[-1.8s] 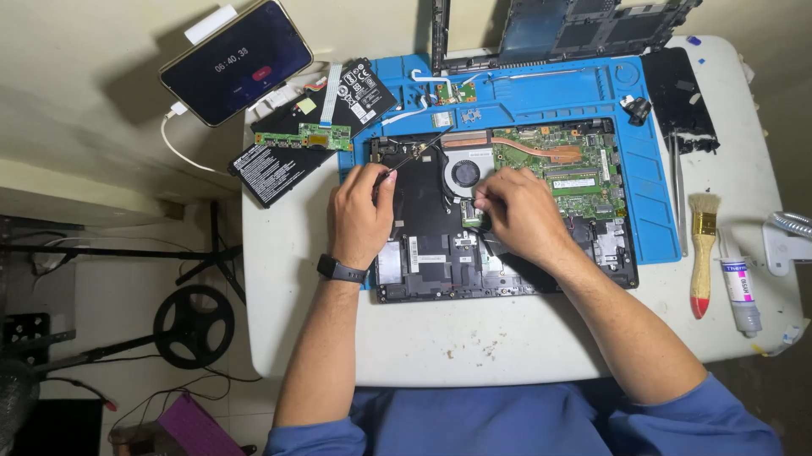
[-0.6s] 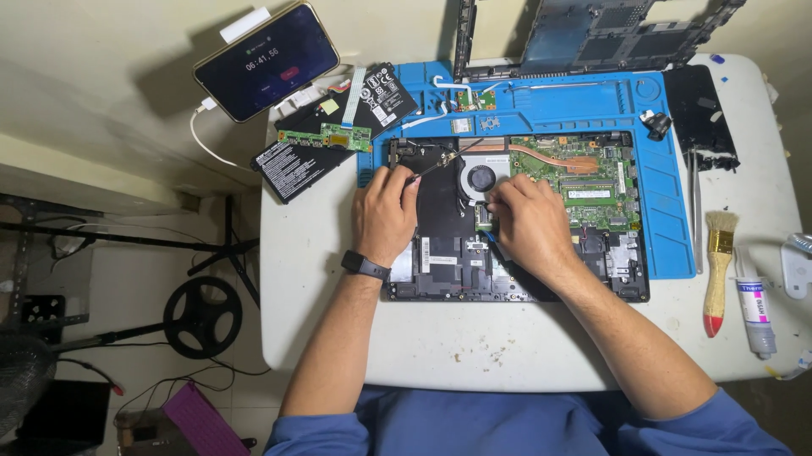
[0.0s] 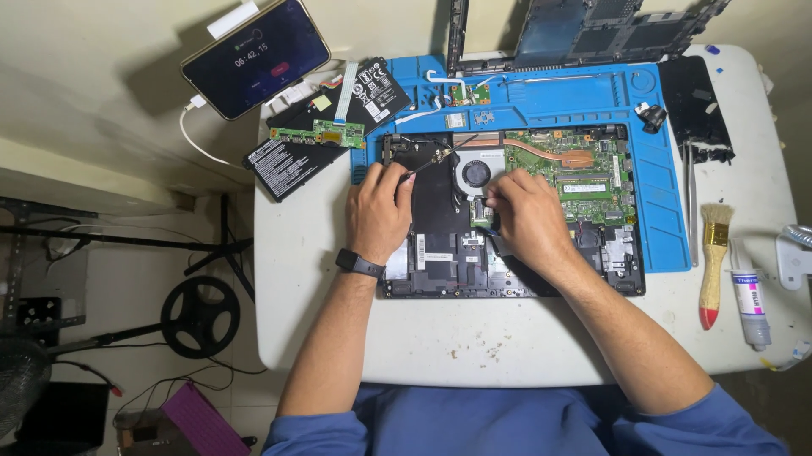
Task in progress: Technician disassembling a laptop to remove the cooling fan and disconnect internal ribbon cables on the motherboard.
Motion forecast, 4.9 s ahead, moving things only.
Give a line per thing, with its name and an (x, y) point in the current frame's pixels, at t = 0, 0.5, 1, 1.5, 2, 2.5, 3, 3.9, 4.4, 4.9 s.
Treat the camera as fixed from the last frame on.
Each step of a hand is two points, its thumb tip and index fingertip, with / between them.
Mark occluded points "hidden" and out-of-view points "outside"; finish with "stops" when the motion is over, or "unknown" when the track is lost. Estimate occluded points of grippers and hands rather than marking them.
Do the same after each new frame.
precision screwdriver: (422, 165) (424, 165) (422, 166) (419, 165) (467, 183) (506, 141) (561, 119) (576, 160) hidden hidden
left hand: (410, 177)/(408, 177) (410, 176)/(407, 176) (416, 178)/(405, 179) (407, 173)/(397, 170) (459, 171)/(453, 170) (499, 134)/(497, 133) (568, 114)/(551, 134) (594, 132)/(565, 137) (594, 120)/(573, 134) (598, 120)/(569, 133)
right hand: (488, 200)/(492, 200) (480, 210)/(486, 208) (510, 208)/(507, 210) (557, 194)/(561, 190) (512, 250)/(515, 221) (568, 195)/(576, 204) (599, 191)/(562, 164) (599, 179)/(574, 165) (628, 171)/(603, 160) (620, 171)/(596, 165)

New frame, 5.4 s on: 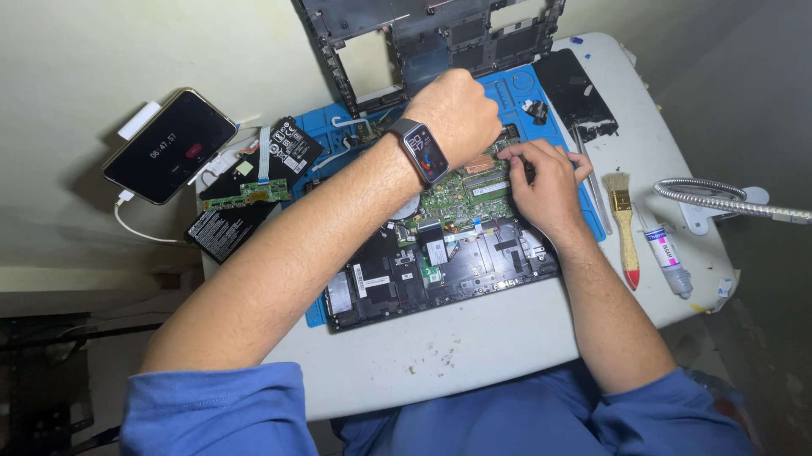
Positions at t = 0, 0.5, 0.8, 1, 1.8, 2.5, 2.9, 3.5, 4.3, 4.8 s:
left hand: (468, 127)/(454, 142) (475, 127)/(461, 142) (466, 122)/(454, 143) (475, 125)/(458, 141) (467, 124)/(446, 141) (472, 125)/(460, 137) (467, 130)/(451, 140) (470, 123)/(465, 134) (506, 95)/(494, 111) (513, 101)/(499, 114)

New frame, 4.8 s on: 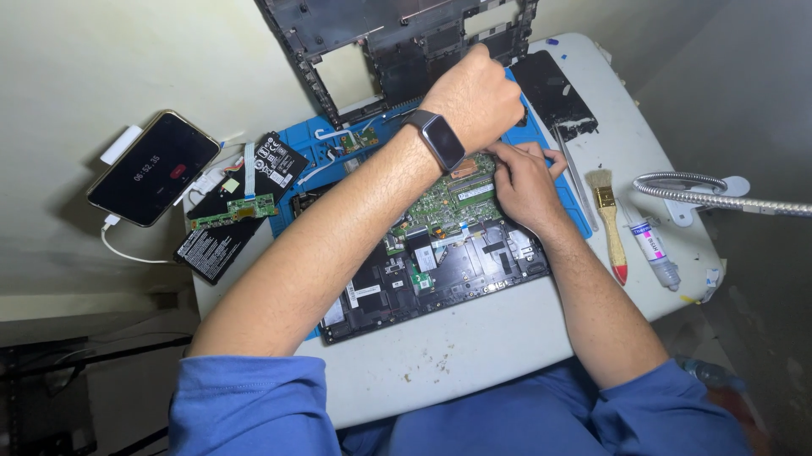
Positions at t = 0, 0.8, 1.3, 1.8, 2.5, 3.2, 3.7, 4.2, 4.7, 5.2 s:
left hand: (491, 106)/(478, 120) (487, 98)/(477, 108) (494, 93)/(481, 105) (488, 91)/(476, 105) (496, 91)/(481, 104) (497, 95)/(482, 103) (492, 91)/(477, 104) (490, 100)/(474, 111) (494, 109)/(481, 126) (510, 115)/(495, 133)
right hand: (509, 171)/(479, 151) (512, 168)/(490, 142) (512, 171)/(485, 151) (514, 173)/(482, 152) (513, 176)/(482, 154) (513, 177)/(481, 153) (512, 176)/(480, 153) (519, 163)/(483, 161) (519, 164)/(486, 167) (520, 165)/(485, 168)

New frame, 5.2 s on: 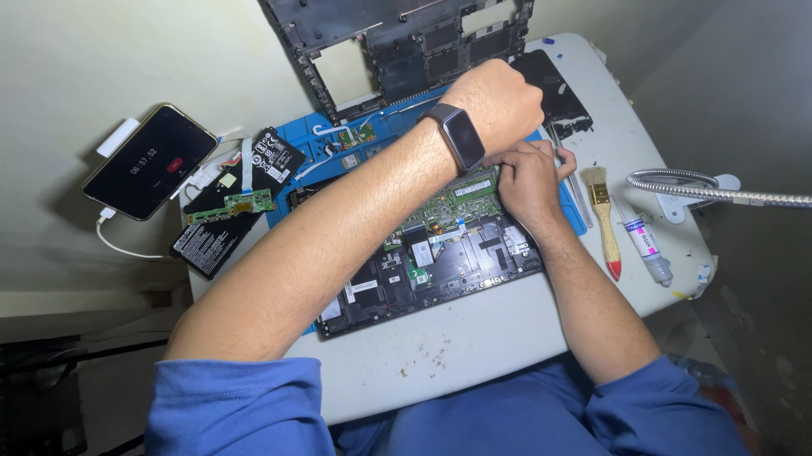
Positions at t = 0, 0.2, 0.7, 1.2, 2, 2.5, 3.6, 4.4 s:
left hand: (507, 112)/(493, 130) (509, 117)/(495, 132) (510, 104)/(496, 121) (501, 99)/(491, 124) (513, 104)/(497, 123) (507, 102)/(497, 120) (501, 105)/(490, 120) (447, 107)/(436, 125)
right hand: (516, 162)/(483, 165) (515, 167)/(483, 167) (517, 166)/(491, 167) (517, 168)/(496, 171) (514, 169)/(503, 179) (514, 169)/(498, 174) (516, 171)/(498, 176) (480, 185)/(444, 156)

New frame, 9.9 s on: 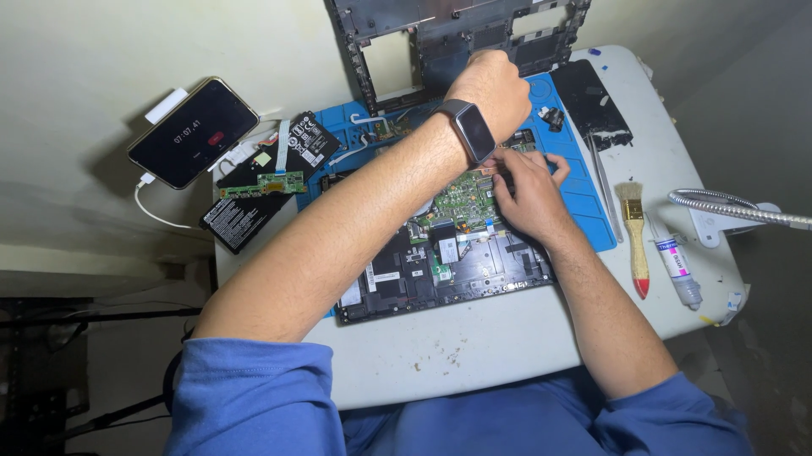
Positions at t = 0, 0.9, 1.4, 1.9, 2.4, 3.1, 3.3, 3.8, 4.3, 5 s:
precision screwdriver: hidden (463, 147) (383, 177) (397, 187) (419, 197) hidden hidden hidden hidden hidden
left hand: (494, 96)/(479, 119) (466, 121)/(438, 132) (372, 179)/(369, 171) (389, 182)/(386, 173) (415, 161)/(409, 174) (442, 157)/(437, 177) (437, 154)/(429, 175) (450, 153)/(441, 176) (449, 161)/(434, 175) (445, 155)/(432, 166)
right hand: (500, 178)/(489, 161) (501, 181)/(486, 162) (469, 198)/(457, 178) (453, 211)/(441, 202) (453, 213)/(442, 206) (463, 218)/(457, 216) (462, 219)/(453, 213) (460, 216)/(455, 213) (460, 218)/(455, 215) (459, 218)/(450, 210)

